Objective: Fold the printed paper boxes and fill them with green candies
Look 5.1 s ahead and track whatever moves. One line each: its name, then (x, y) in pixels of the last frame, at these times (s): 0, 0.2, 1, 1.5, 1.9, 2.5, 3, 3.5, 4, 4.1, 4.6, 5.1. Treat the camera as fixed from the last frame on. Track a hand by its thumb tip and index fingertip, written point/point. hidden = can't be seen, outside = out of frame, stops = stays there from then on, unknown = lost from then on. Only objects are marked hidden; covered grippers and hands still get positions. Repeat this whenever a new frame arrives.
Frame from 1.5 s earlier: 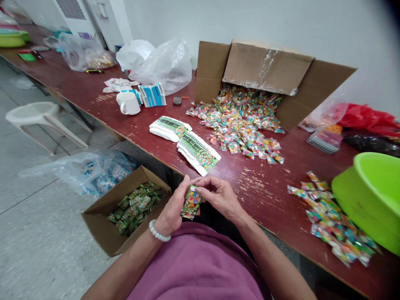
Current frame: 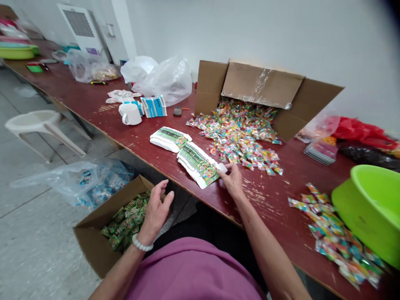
green printed paper box: (210, 174) (212, 189) (205, 217) (202, 215) (194, 216) (193, 228) (196, 224) (201, 225) (204, 225) stops
left hand: (171, 192)/(167, 181) (187, 189)/(190, 182) (205, 216)/(220, 217) (207, 214)/(215, 231) (201, 211)/(214, 221) (202, 216)/(210, 231) (199, 215)/(211, 237) (203, 212)/(214, 239) (205, 213)/(216, 240) (207, 217)/(216, 240) (212, 221)/(218, 238) (213, 221)/(219, 234)
right hand: (216, 169)/(223, 168) (223, 174)/(224, 174) (209, 203)/(210, 186) (207, 210)/(206, 203) (209, 213)/(208, 203) (199, 232)/(200, 230) (207, 215)/(204, 205) (211, 214)/(208, 208) (212, 214)/(212, 211) (212, 215)/(212, 212) (214, 217)/(213, 213) (214, 218)/(213, 220)

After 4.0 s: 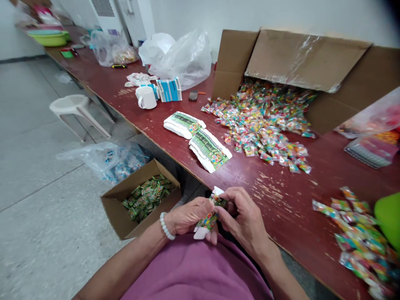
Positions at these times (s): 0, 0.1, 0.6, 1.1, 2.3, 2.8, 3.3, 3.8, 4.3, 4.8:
green printed paper box: (210, 214) (210, 214) (210, 216) (211, 214) (213, 217) (211, 221) (211, 219) (209, 225) (215, 203) (209, 193)
left hand: (212, 202)/(221, 230) (214, 206)/(222, 230) (218, 212)/(224, 228) (219, 212)/(225, 225) (218, 211)/(232, 216) (218, 209)/(231, 226) (221, 214)/(229, 222) (223, 224)/(224, 224) (224, 206)/(222, 197) (212, 199)/(201, 172)
right hand: (220, 204)/(220, 201) (220, 205)/(220, 202) (221, 207)/(221, 204) (221, 208)/(221, 210) (226, 210)/(227, 207) (225, 211)/(224, 211) (226, 209)/(229, 215) (222, 216)/(229, 216) (226, 191)/(222, 194) (217, 192)/(219, 180)

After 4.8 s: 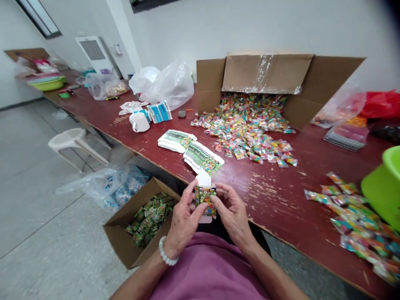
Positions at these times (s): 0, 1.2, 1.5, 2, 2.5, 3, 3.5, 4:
green printed paper box: (206, 200) (206, 218) (205, 213) (207, 213) (206, 218) stops
left hand: (208, 204)/(196, 182) (203, 196)/(215, 199) (202, 194)/(214, 196) (204, 194)/(217, 210) (204, 198)/(217, 203) (206, 197)/(218, 210) (209, 196)/(219, 215) (205, 195)/(215, 212)
right hand: (212, 197)/(213, 186) (214, 201)/(207, 201) (212, 203)/(207, 203) (210, 197)/(210, 200) (210, 201)/(209, 205) (211, 202)/(211, 205) (213, 202)/(211, 204) (212, 201)/(208, 204)

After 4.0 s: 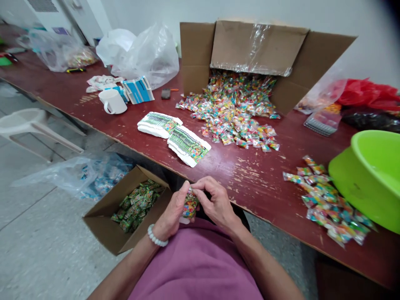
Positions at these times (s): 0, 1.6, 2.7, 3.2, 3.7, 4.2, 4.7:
left hand: (188, 184)/(199, 199) (187, 182)/(200, 188) (183, 177)/(199, 179) (183, 181)/(197, 179) (194, 189)/(207, 196) (194, 187)/(202, 203) (196, 190)/(205, 189)
right hand: (195, 190)/(191, 193) (193, 191)/(189, 191) (197, 192)/(195, 185) (200, 191)/(197, 188) (203, 188)/(199, 196) (200, 190)/(196, 192) (200, 191)/(197, 194)

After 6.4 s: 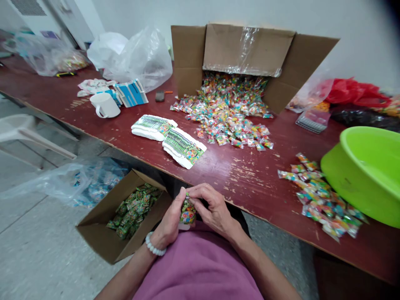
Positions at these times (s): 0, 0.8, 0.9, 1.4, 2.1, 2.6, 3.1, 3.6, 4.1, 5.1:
green printed paper box: (188, 211) (187, 206) (189, 206) (204, 204) (194, 201) (202, 197) (198, 199) (192, 207) (190, 204) (189, 208)
colorful wrapped candy: hidden hidden hidden hidden (235, 154) (222, 177) hidden hidden hidden hidden
left hand: (188, 188)/(197, 199) (183, 186)/(196, 183) (190, 191)/(197, 182) (203, 207)/(209, 186) (193, 213)/(200, 204) (208, 208)/(209, 199) (211, 207)/(207, 199) (197, 185)/(204, 197) (191, 179)/(206, 184) (192, 187)/(202, 184)
right hand: (193, 200)/(187, 200) (194, 197)/(192, 196) (196, 194)/(194, 188) (209, 179)/(204, 178) (241, 156)/(235, 151) (226, 171)/(225, 169) (215, 175)/(213, 169) (199, 191)/(199, 192) (194, 194)/(197, 193) (189, 209)/(190, 195)

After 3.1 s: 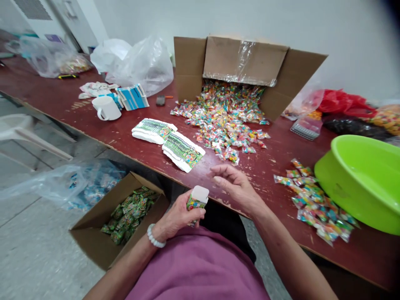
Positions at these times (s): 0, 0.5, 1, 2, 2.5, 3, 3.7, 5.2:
green printed paper box: (196, 203) (190, 210) (189, 207) (187, 211) (189, 206) hidden hidden hidden
green printed paper box: (193, 157) (193, 157) (193, 157) (193, 157) (193, 157) (193, 157) (192, 160) (192, 189)
left hand: (209, 210)/(205, 202) (195, 188)/(202, 200) (190, 182)/(204, 187) (191, 190)/(200, 187) (189, 184)/(199, 191) (157, 173)/(154, 163) (188, 169)/(180, 152) (196, 192)/(180, 170)
right hand: (213, 178)/(211, 173) (198, 194)/(197, 195) (192, 197)/(196, 196) (187, 212)/(188, 198) (183, 218)/(182, 188) (194, 163)/(199, 153) (203, 150)/(206, 153) (196, 181)/(197, 167)

